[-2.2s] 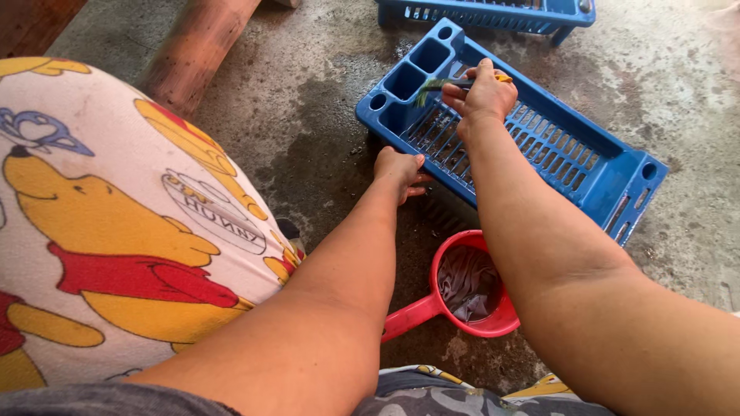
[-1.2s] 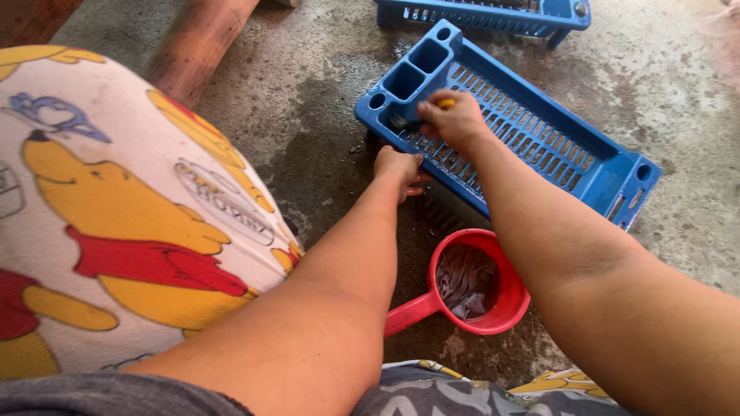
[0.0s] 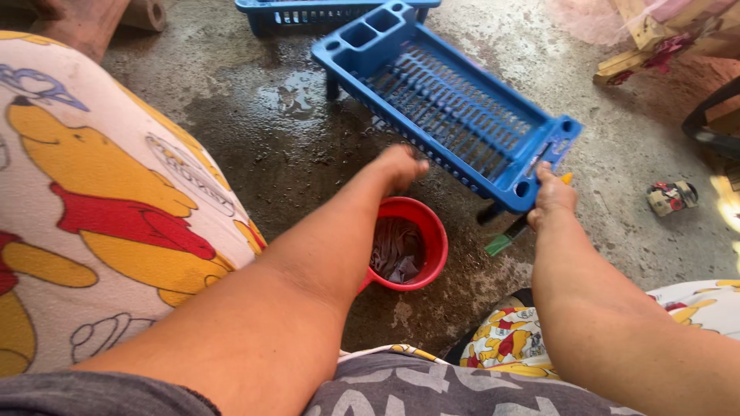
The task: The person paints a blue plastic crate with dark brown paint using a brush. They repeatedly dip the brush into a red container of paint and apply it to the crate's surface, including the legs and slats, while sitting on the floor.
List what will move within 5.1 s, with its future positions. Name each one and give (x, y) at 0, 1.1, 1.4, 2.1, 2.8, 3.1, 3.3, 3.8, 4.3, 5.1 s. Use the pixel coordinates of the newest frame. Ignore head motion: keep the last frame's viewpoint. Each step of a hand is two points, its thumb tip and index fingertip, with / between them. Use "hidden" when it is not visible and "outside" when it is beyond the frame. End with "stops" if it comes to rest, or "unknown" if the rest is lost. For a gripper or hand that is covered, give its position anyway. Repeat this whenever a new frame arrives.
blue plastic dish rack: (445, 106) (422, 100) (417, 97) (391, 83) (378, 23) (387, 25) (387, 29) (378, 21) (398, 102) (398, 102)
blue dish rack with black tubes: (330, 9) (330, 9) (330, 9) (330, 9) (330, 9) (330, 9) outside outside outside outside
brush with yellow-tipped handle: (526, 220) (445, 184) (421, 185) (394, 81) outside outside outside outside outside (395, 53)
left hand: (428, 165)/(414, 155) (379, 139)/(350, 151) (383, 152)/(316, 152) (317, 117)/(272, 86) (349, 13)/outside (358, 1)/outside outside outside outside (322, 18)/(323, 22)
right hand: (546, 159)/(541, 166) (401, 155)/(409, 176) (383, 177)/(391, 185) (369, 108)/(371, 113) (352, 6)/outside outside outside outside outside (423, 38)/(402, 47)

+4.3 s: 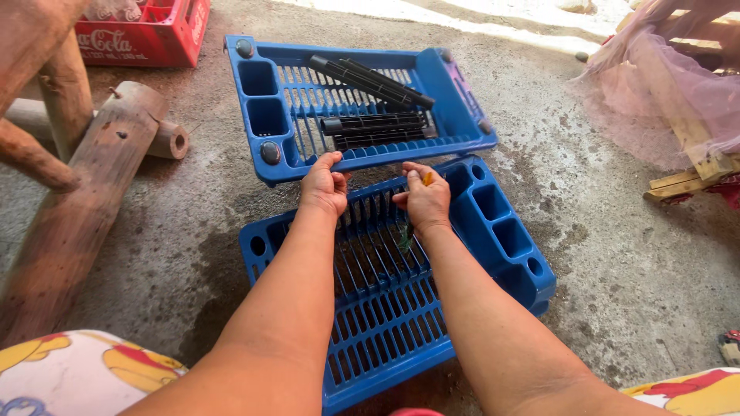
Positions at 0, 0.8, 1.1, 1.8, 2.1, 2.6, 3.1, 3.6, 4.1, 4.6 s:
blue dish rack with black tubes: (358, 110) (378, 218) (381, 270) outside stops
brush with yellow-tipped handle: (414, 214) outside outside outside outside outside outside outside stops
red plastic water dipper: (416, 413) (416, 413) (416, 413) (416, 413) (413, 397) outside outside stops
left hand: (337, 151)/(337, 152) (324, 280)/(326, 273) (330, 314)/(334, 307) outside outside outside outside outside outside outside
right hand: (411, 169)/(403, 163) (472, 299)/(439, 298) (468, 329)/(435, 346) outside outside outside outside outside outside outside

